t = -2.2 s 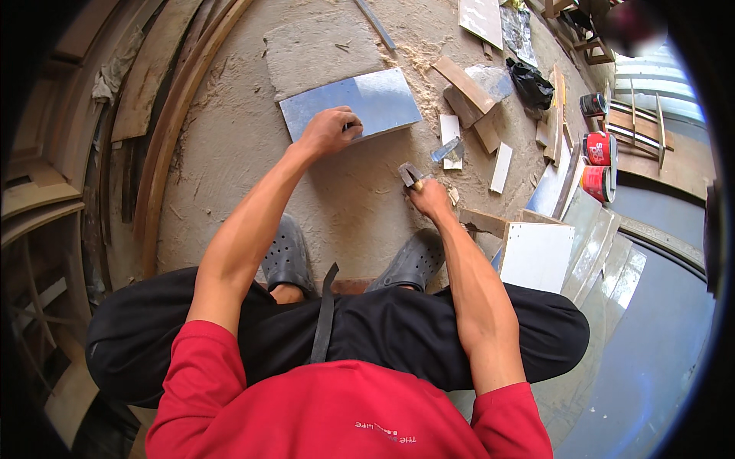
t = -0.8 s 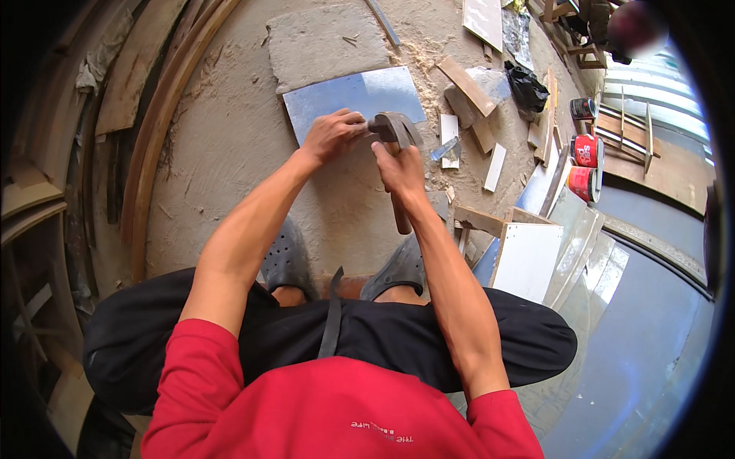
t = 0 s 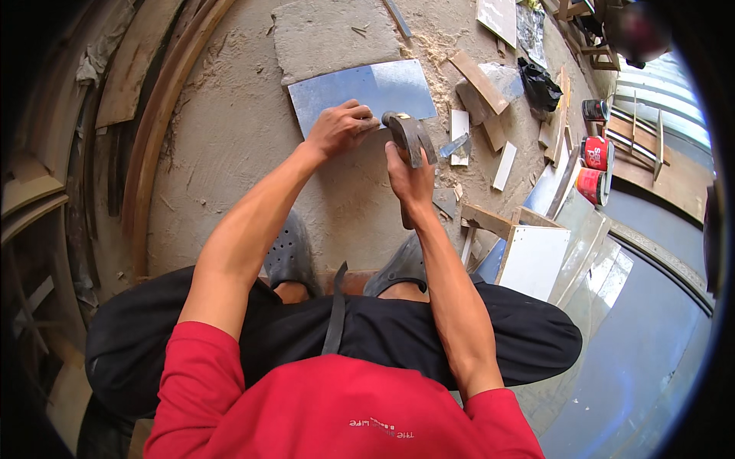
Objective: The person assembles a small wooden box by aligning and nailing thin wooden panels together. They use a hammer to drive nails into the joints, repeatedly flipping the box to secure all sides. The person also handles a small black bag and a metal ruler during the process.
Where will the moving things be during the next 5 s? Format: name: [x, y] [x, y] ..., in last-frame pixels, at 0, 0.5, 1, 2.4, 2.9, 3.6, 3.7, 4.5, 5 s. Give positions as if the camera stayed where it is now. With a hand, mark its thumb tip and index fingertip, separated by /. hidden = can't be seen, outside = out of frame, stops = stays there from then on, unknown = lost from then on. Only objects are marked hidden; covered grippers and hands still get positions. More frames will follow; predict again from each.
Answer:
claw hammer with wooden handle: [410, 158] [415, 158] [397, 145] [398, 98] [392, 124] [391, 127] [382, 147] [378, 137] [473, 182]
left hand: [373, 129]/[376, 125] [375, 130]/[377, 125] [363, 91]/[366, 74] [362, 93]/[362, 74] [365, 94]/[365, 75] [364, 94]/[364, 75] [366, 94]/[366, 75] [364, 95]/[364, 75] [368, 100]/[359, 71]
right hand: [394, 144]/[394, 144] [392, 143]/[392, 140] [400, 138]/[401, 140] [408, 128]/[408, 128] [397, 149]/[399, 144] [401, 148]/[400, 153] [392, 156]/[391, 159] [388, 149]/[390, 146] [426, 163]/[428, 162]

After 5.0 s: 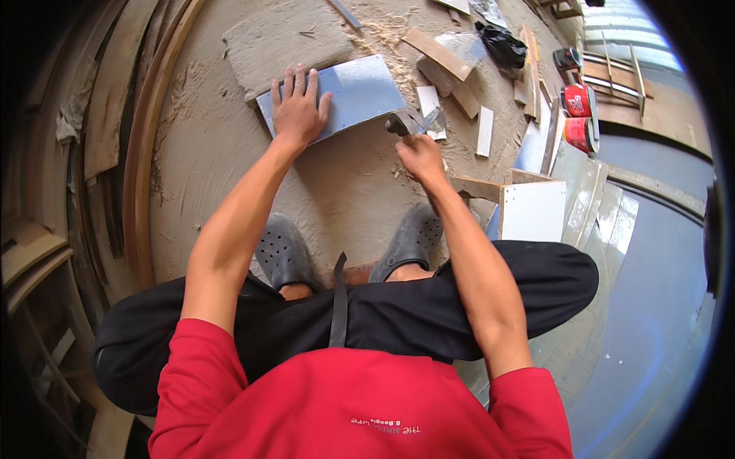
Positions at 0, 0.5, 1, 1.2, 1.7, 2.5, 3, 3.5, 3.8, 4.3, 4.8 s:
claw hammer with wooden handle: [411, 140] [444, 161] [445, 180] stops
three-sided wooden box with blue-grey base: [332, 100] [332, 100] [332, 100] [332, 100] [327, 103] [368, 94] [360, 104] [335, 92] [324, 83] [341, 51] [343, 43]
left hand: [329, 97]/[316, 73] [370, 119]/[349, 73] [340, 114]/[333, 89] [262, 118]/[234, 120] [275, 131]/[272, 147] [295, 74]/[289, 97] [282, 74]/[289, 84] [274, 72]/[283, 77] [237, 72]/[255, 66] [228, 44]/[268, 26] [239, 28]/[282, 17]
right hand: [400, 145]/[403, 144] [420, 157]/[425, 159] [421, 180]/[424, 174] [414, 161]/[420, 157] [385, 90]/[383, 98] [427, 63]/[421, 84] [416, 77]/[419, 101] [347, 138]/[367, 58] [340, 129]/[369, 57] [359, 95]/[399, 46] [349, 95]/[398, 41]

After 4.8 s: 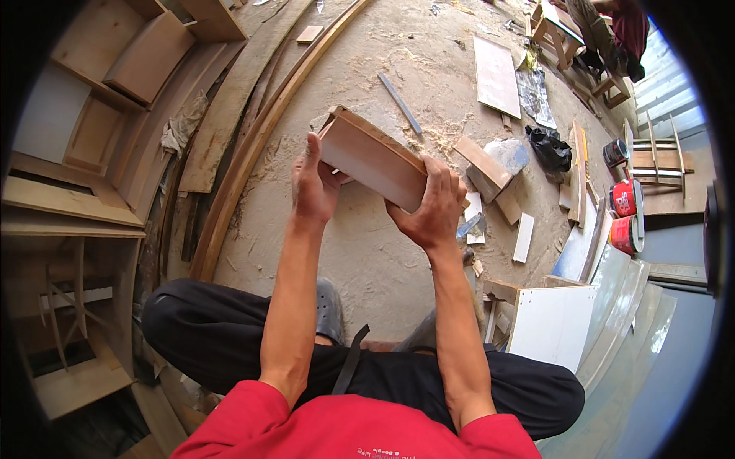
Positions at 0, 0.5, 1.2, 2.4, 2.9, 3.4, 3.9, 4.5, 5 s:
three-sided wooden box with blue-grey base: [374, 160] [393, 155] [375, 167] [398, 183] [405, 211] [418, 243] [390, 242] [384, 235] [393, 206]
left hand: [309, 137]/[342, 129] [315, 143]/[346, 139] [275, 150]/[303, 130] [286, 149]/[339, 130] [323, 125]/[396, 138] [383, 198]/[392, 214] [374, 234]/[371, 223] [360, 237]/[362, 224] [370, 213]/[366, 203]
right hand: [387, 197]/[425, 156] [367, 193]/[403, 162] [459, 166]/[455, 171] [477, 175]/[468, 179] [478, 204]/[465, 213] [470, 237]/[486, 218] [426, 217]/[441, 199] [390, 263]/[404, 263] [393, 247]/[419, 232]

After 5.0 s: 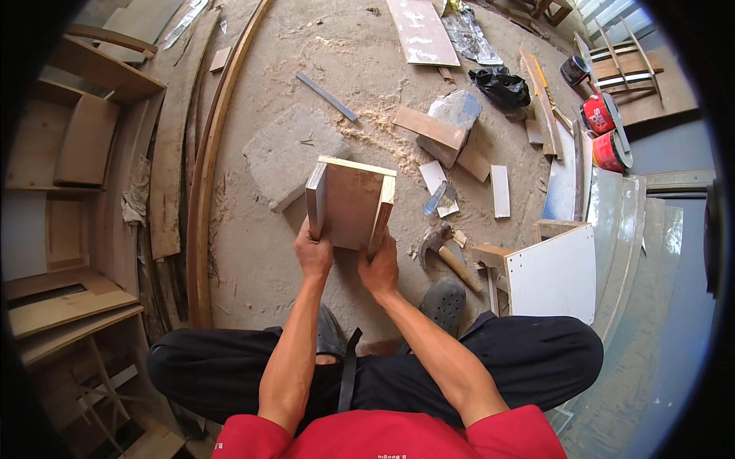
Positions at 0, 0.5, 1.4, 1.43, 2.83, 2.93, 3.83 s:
three-sided wooden box with blue-grey base: [349, 207] [346, 204] [343, 227] [342, 228] [336, 220] [335, 218] [365, 199]
small white wooden panel: [501, 190] [501, 190] [498, 185] [497, 184] [430, 180] [432, 181] [395, 144]
small white wooden panel: [436, 182] [436, 182] [436, 182] [436, 182] [429, 160] [428, 159] [389, 150]
left hand: [329, 222]/[322, 212] [327, 219]/[321, 209] [319, 213]/[315, 199] [317, 210]/[313, 195] [383, 220]/[369, 210] [381, 217]/[371, 209] [321, 163]/[349, 186]
right hand: [364, 247]/[386, 223] [365, 242]/[382, 219] [490, 206]/[508, 189] [489, 207]/[507, 188] [441, 184]/[440, 162] [443, 177]/[442, 156] [392, 159]/[415, 129]

